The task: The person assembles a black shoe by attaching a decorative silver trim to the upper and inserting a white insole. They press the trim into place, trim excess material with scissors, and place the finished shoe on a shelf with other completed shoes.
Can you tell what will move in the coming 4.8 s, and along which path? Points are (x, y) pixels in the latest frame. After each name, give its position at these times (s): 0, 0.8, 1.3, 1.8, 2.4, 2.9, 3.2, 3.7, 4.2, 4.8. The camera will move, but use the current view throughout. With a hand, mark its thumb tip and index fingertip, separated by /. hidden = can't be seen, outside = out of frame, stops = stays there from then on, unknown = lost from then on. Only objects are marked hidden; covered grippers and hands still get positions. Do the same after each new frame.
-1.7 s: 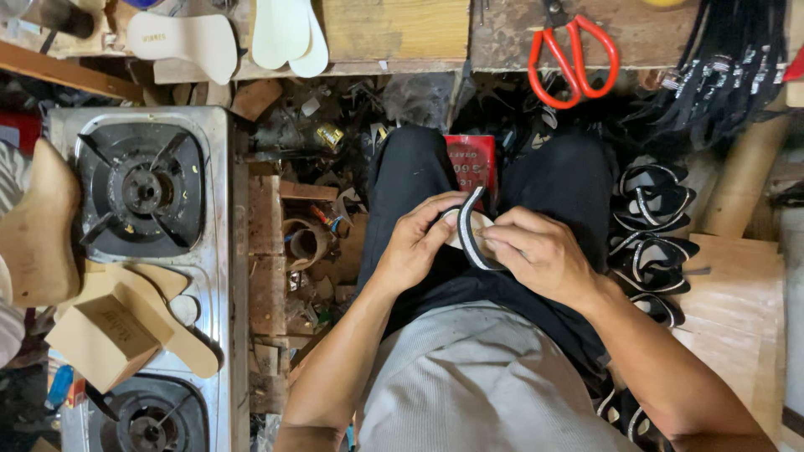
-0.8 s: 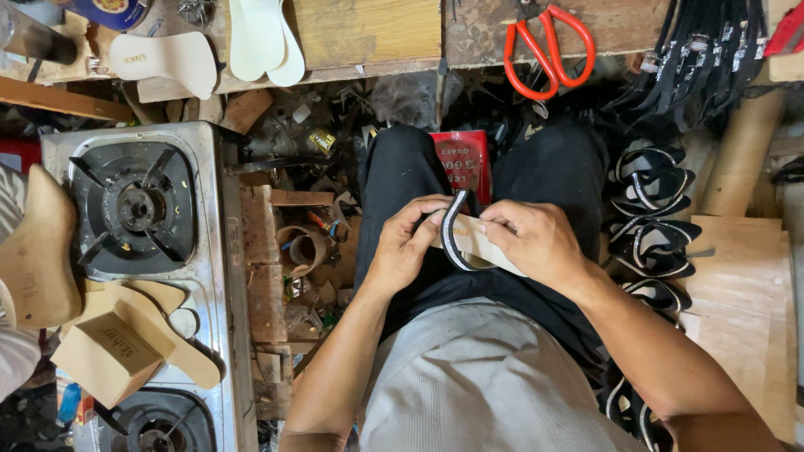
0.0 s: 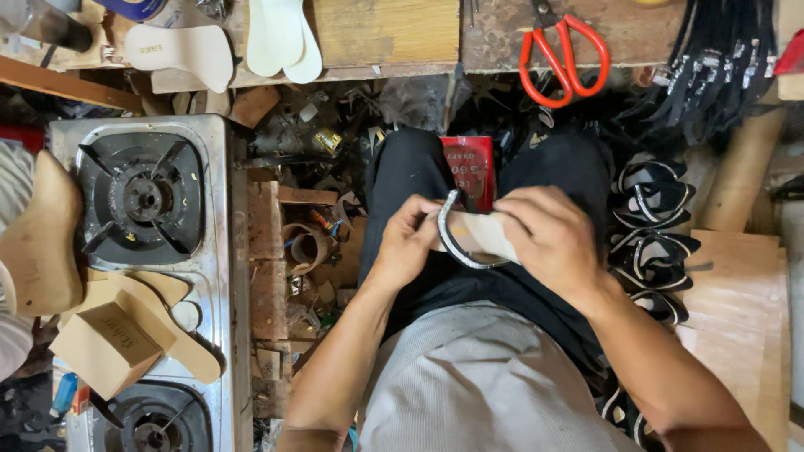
black pointed shoe with silver trim: (462, 235) (500, 148) (485, 170) (470, 182) (474, 192) (473, 197) (460, 201) (462, 215) (465, 219) (468, 226)
white insole with gold lettering: (480, 235) (466, 201) (486, 240) (469, 229) (472, 244) (473, 231) (469, 235) (469, 247) (470, 250) (474, 255)
left hand: (438, 209)/(443, 209) (462, 229)/(463, 203) (447, 247)/(460, 207) (467, 232)/(467, 212) (474, 242)/(477, 233) (472, 232)/(477, 216) (465, 225)/(465, 212) (468, 237)/(465, 223) (466, 234)/(461, 225) (462, 230)/(457, 219)
right hand: (509, 221)/(508, 212) (480, 235)/(478, 212) (507, 243)/(495, 225) (494, 246)/(485, 233) (498, 243)/(495, 231) (493, 238)/(490, 230) (513, 244)/(497, 217) (482, 231)/(493, 217) (483, 230)/(495, 230) (484, 225)/(494, 215)

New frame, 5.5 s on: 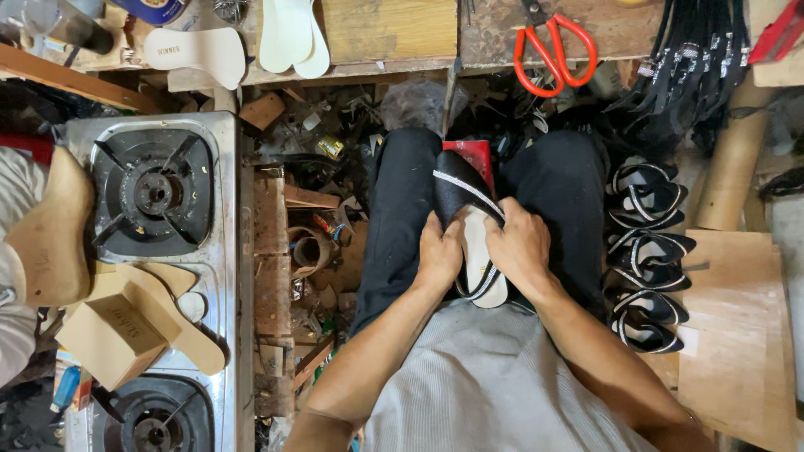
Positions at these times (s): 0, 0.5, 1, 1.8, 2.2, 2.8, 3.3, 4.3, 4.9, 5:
black pointed shoe with silver trim: (470, 223) (473, 224) (458, 239) (433, 222) (445, 223) (439, 217) (425, 208) (422, 217) (442, 235) (443, 236)
white insole with gold lettering: (476, 247) (480, 250) (469, 270) (453, 246) (465, 246) (461, 239) (450, 232) (454, 241) (469, 261) (471, 262)
left hand: (458, 216)/(457, 205) (459, 225)/(458, 211) (412, 178)/(457, 166) (352, 168)/(397, 147) (376, 170)/(423, 146) (357, 164)/(403, 141) (337, 162)/(382, 134) (324, 175)/(370, 141) (354, 193)/(405, 157) (357, 195)/(407, 158)
right hand: (488, 213)/(496, 211) (490, 217)/(499, 219) (467, 233)/(483, 217) (488, 271)/(477, 249) (465, 272)/(466, 261) (471, 275)/(477, 238) (475, 282)/(479, 242) (505, 261)/(493, 249) (483, 254)/(477, 252) (486, 251)/(476, 253)

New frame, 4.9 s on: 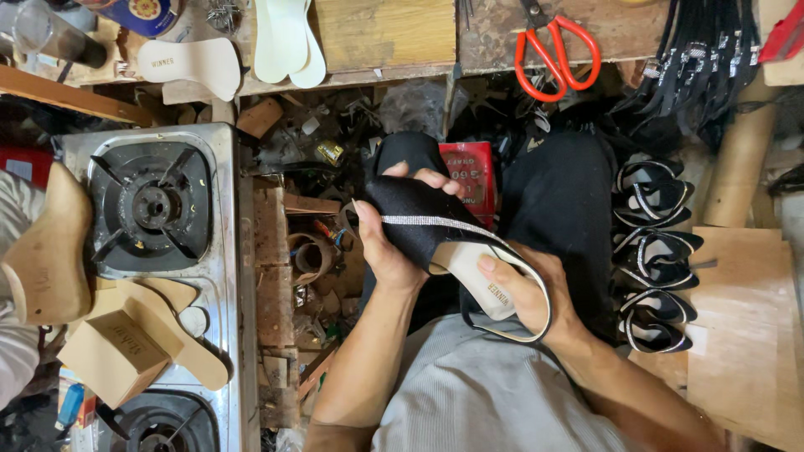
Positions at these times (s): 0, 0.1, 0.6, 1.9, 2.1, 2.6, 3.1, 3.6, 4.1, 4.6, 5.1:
black pointed shoe with silver trim: (445, 244) (446, 245) (466, 255) (467, 181) (464, 178) (502, 150) (510, 130) (505, 136) (452, 171) (472, 193) (478, 201)
white insole with gold lettering: (474, 270) (475, 271) (486, 279) (482, 218) (480, 214) (502, 184) (505, 169) (507, 178) (466, 203) (484, 225) (486, 232)
left hand: (354, 204)/(405, 166) (357, 206)/(408, 167) (381, 217)/(432, 179) (467, 196)/(489, 211) (463, 192)/(486, 201) (487, 216)/(496, 195) (485, 217)/(490, 188) (464, 227)/(473, 181) (460, 196)/(459, 173) (480, 222)/(481, 201) (483, 227)/(481, 209)
right hand: (488, 261)/(481, 259) (490, 259)/(480, 260) (500, 257)/(486, 255) (505, 226)/(498, 216) (504, 226)/(496, 220) (522, 208)/(514, 200) (520, 204)/(514, 193) (529, 213)/(519, 198) (543, 208)/(526, 176) (499, 209)/(505, 218) (501, 206)/(504, 194)

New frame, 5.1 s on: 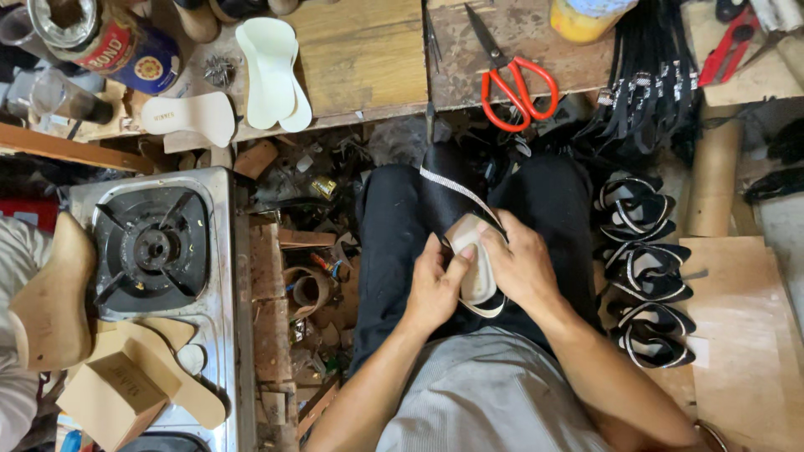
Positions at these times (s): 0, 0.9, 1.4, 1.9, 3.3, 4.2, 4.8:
black pointed shoe with silver trim: (462, 225) (457, 222) (454, 214) (443, 204) (426, 238) (433, 255) (432, 253)
white insole with gold lettering: (472, 254) (468, 251) (468, 246) (459, 235) (439, 264) (440, 277) (439, 271)
left hand: (468, 249)/(465, 232) (459, 245)/(458, 226) (456, 237)/(459, 218) (447, 226)/(454, 214) (356, 188)/(410, 164) (382, 207)/(432, 196) (380, 206)/(431, 192)
right hand: (484, 227)/(487, 216) (484, 249)/(489, 222) (481, 248)/(477, 239) (477, 251)/(473, 241) (486, 266)/(473, 246) (407, 304)/(430, 248) (413, 313)/(426, 252)

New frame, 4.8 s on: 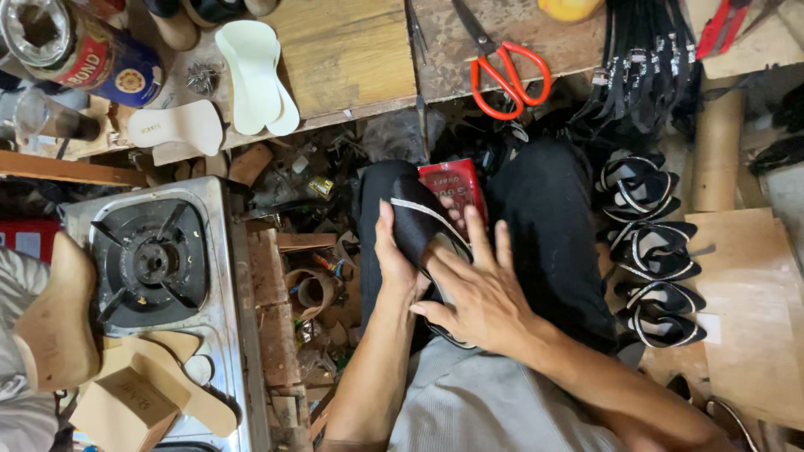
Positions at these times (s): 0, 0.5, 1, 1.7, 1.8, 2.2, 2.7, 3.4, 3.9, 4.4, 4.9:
black pointed shoe with silver trim: (432, 249) (432, 246) (410, 225) (419, 224) (417, 218) (419, 199) (426, 214) (418, 255) (445, 252) (427, 230) (430, 229)
white insole with gold lettering: (440, 266) (448, 272) (433, 253) (443, 249) (442, 244) (444, 226) (448, 241) (434, 283) (450, 282) (433, 261) (443, 268)
red-handled scissors: (494, 55) (494, 55) (494, 55) (494, 55) (494, 55) (494, 55) (494, 55) (494, 55) (488, 50) (538, 125) (473, 215)
left hand: (377, 204)/(427, 186) (369, 205)/(413, 176) (323, 188)/(371, 145) (337, 196)/(411, 161) (334, 192)/(408, 159) (338, 196)/(402, 147) (347, 206)/(419, 162) (352, 232)/(409, 205) (415, 259)/(439, 234) (386, 240)/(422, 213) (405, 243)/(425, 205)
right hand: (416, 310)/(425, 249) (446, 324)/(454, 267) (472, 286)/(456, 262) (452, 274)/(457, 257) (455, 273)/(459, 256) (456, 260)/(461, 238) (450, 255)/(463, 240) (515, 159)/(516, 146) (469, 96)/(504, 22) (523, 170)/(516, 115) (460, 241)/(460, 199)

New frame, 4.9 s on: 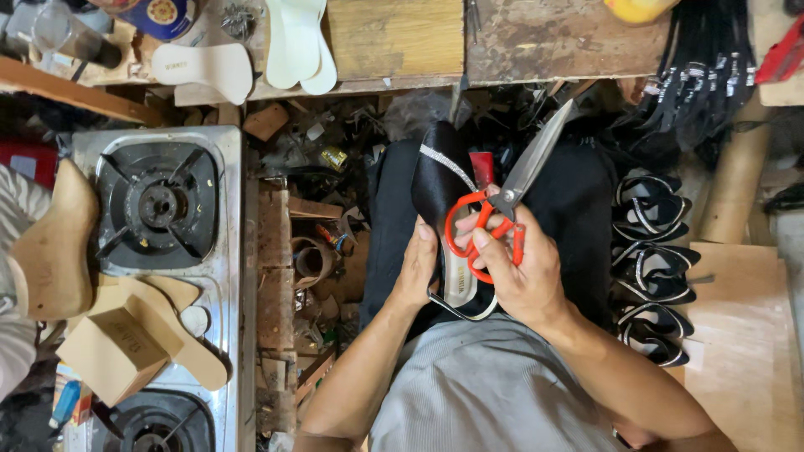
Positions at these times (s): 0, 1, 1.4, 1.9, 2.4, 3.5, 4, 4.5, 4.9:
black pointed shoe with silver trim: (448, 216) (430, 183) (426, 186) (449, 210) (423, 193) (442, 194) (435, 157) (466, 192) (461, 197)
white insole with gold lettering: (456, 257) (443, 213) (438, 224) (456, 254) (433, 225) (450, 230) (443, 195) (463, 213) (459, 223)
red-handled scissors: (502, 208) (489, 247) (524, 212) (513, 206) (547, 223) (531, 233) (561, 230) (492, 236) (535, 214)
left hand: (423, 226)/(446, 192) (403, 195)/(431, 173) (396, 204)/(419, 167) (429, 227)/(434, 184) (389, 208)/(418, 179) (412, 204)/(429, 171) (406, 174)/(428, 155) (433, 177)/(467, 178) (425, 189)/(463, 189)
right hand: (482, 233)/(488, 191) (474, 268)/(478, 232) (505, 238)/(516, 198) (494, 234)/(504, 200) (520, 242)/(537, 209) (508, 248)/(517, 218) (519, 252)/(532, 213) (483, 262)/(483, 233) (512, 244)/(518, 214)

